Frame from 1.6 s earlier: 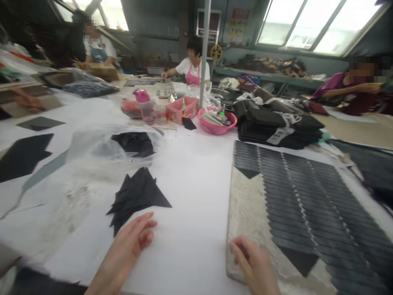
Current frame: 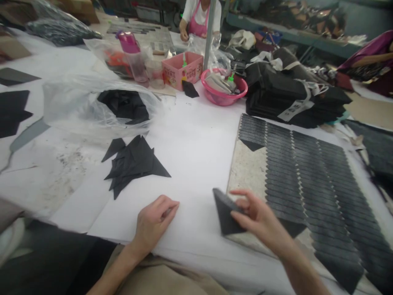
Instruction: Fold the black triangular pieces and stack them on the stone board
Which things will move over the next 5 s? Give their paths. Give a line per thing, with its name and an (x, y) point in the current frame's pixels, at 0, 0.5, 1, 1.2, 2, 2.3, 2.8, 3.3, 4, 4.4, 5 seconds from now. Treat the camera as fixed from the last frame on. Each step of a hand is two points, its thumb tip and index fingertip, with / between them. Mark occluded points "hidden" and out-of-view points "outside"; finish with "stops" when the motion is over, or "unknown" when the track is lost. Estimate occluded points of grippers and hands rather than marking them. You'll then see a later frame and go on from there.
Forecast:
black triangular piece: (226, 213) (200, 243) (198, 243) stops
left hand: (177, 206)/(178, 207) (190, 229)/(191, 230) (189, 226)/(194, 219) (188, 229)/(195, 222) (188, 229)/(192, 225) (188, 229)/(192, 225) (188, 229)/(191, 225) (188, 232)/(191, 230) (187, 235)/(194, 227) stops
right hand: (232, 210)/(229, 195) (206, 239)/(201, 230) (205, 239)/(199, 228) (205, 240)/(197, 228) (204, 242)/(197, 228) (204, 242)/(197, 229) (204, 242)/(196, 229) (202, 237)/(194, 224) (209, 242)/(201, 232) (209, 243)/(201, 231) (209, 242)/(202, 234)

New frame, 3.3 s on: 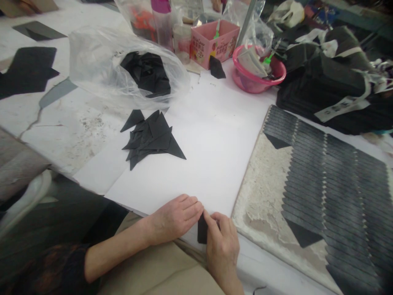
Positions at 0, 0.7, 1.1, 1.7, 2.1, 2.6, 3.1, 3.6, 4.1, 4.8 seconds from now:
black triangular piece: (202, 229) (206, 230) (206, 230) (205, 228) (207, 225) (209, 227) (209, 225) (207, 218) (206, 216) (205, 214)
left hand: (199, 216)/(202, 215) (197, 219)/(205, 213) (199, 222)/(207, 216) (197, 220)/(207, 214) (199, 223)/(209, 215) (203, 226)/(211, 218) (207, 232)/(213, 225) (211, 237)/(218, 231) (215, 242)/(221, 237) (215, 242)/(224, 237)
right hand: (212, 224)/(205, 210) (218, 231)/(211, 219) (218, 232)/(211, 218) (219, 230)/(212, 222) (220, 233)/(215, 224) (223, 238)/(217, 227) (225, 242)/(219, 229) (228, 245)/(222, 236) (230, 245)/(225, 240) (231, 247)/(228, 242)

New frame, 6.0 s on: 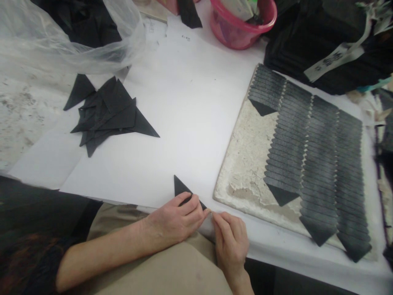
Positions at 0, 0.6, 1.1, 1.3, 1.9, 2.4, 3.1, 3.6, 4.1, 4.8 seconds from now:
black triangular piece: (185, 191) (188, 195) (196, 207) (196, 210) (190, 213) hidden hidden hidden hidden hidden
black triangular piece: (282, 195) (282, 195) (282, 195) (282, 195) (282, 195) (279, 195) (290, 209) (194, 210) (192, 212) (192, 214)
left hand: (198, 217)/(210, 210) (192, 218)/(201, 211) (193, 202)/(199, 198) (200, 203)/(194, 207) (174, 201)/(166, 203) unknown
right hand: (216, 221)/(213, 216) (208, 213)/(209, 210) (207, 212)/(205, 209) (203, 212)/(200, 212) (207, 217)/(212, 228) (290, 194)/(291, 188) (298, 220)/(298, 213) (202, 210)/(200, 204) (200, 208)/(195, 201) (200, 208)/(191, 199)

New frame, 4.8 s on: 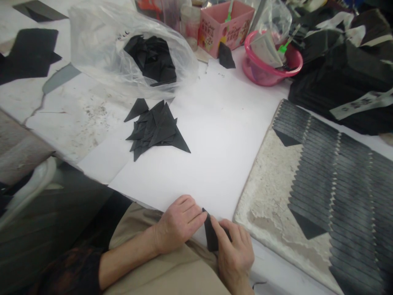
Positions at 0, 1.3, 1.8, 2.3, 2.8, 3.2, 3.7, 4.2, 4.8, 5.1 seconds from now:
black triangular piece: (211, 234) (210, 235) (206, 229) (203, 225) (205, 226) (205, 228) (209, 230) (213, 230) (211, 223) (210, 223)
left hand: (203, 219)/(208, 216) (203, 219)/(206, 216) (199, 212)/(203, 210) (196, 213)/(204, 208) (194, 217)/(205, 208) (197, 219)/(207, 211) (201, 223)/(209, 216) (204, 230)/(216, 221) (203, 228)/(217, 221) (207, 230)/(217, 222)
right hand: (221, 230)/(213, 218) (220, 229)/(212, 218) (215, 225)/(208, 213) (213, 220)/(206, 209) (219, 229)/(212, 217) (219, 231)/(212, 219) (227, 238)/(218, 228) (229, 243)/(223, 235) (227, 237)/(221, 229) (230, 239)/(222, 230)

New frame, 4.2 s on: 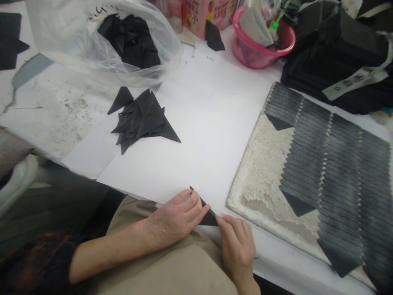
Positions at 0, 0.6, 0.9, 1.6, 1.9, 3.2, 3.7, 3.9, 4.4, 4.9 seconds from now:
black triangular piece: (206, 215) (204, 209) (204, 208) (199, 201) (198, 200) (196, 200) (200, 203) (200, 203) (208, 216) (201, 213)
left hand: (197, 215)/(209, 206) (196, 213)/(209, 206) (199, 215)/(210, 207) (207, 218)/(215, 212) (207, 220)/(218, 213) (208, 224)/(219, 215) (204, 221)/(213, 216) (202, 220)/(208, 216) (203, 213)/(209, 210) (196, 203)/(191, 206)
right hand: (222, 225)/(216, 218) (220, 220)/(214, 213) (223, 222)/(215, 214) (225, 223)/(221, 219) (226, 224)/(220, 219) (228, 228)/(221, 219) (222, 225)/(223, 217) (217, 218)/(220, 219) (212, 216)/(212, 220) (221, 218)/(216, 219)

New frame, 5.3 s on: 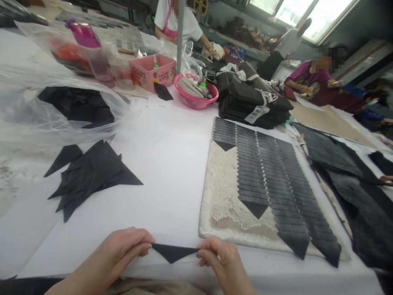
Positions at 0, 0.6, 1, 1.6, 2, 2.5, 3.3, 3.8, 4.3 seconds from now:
black triangular piece: (255, 209) (249, 204) (253, 205) (185, 260) (179, 255) (180, 257) (180, 259) (181, 258) (172, 254)
right hand: (202, 251)/(199, 259) (251, 203)/(250, 201) (255, 204)/(256, 205) (186, 251)/(181, 245) (184, 246)/(179, 237) (184, 246)/(177, 243) (182, 248)/(174, 240) (183, 249)/(174, 241) (174, 241)/(166, 234)

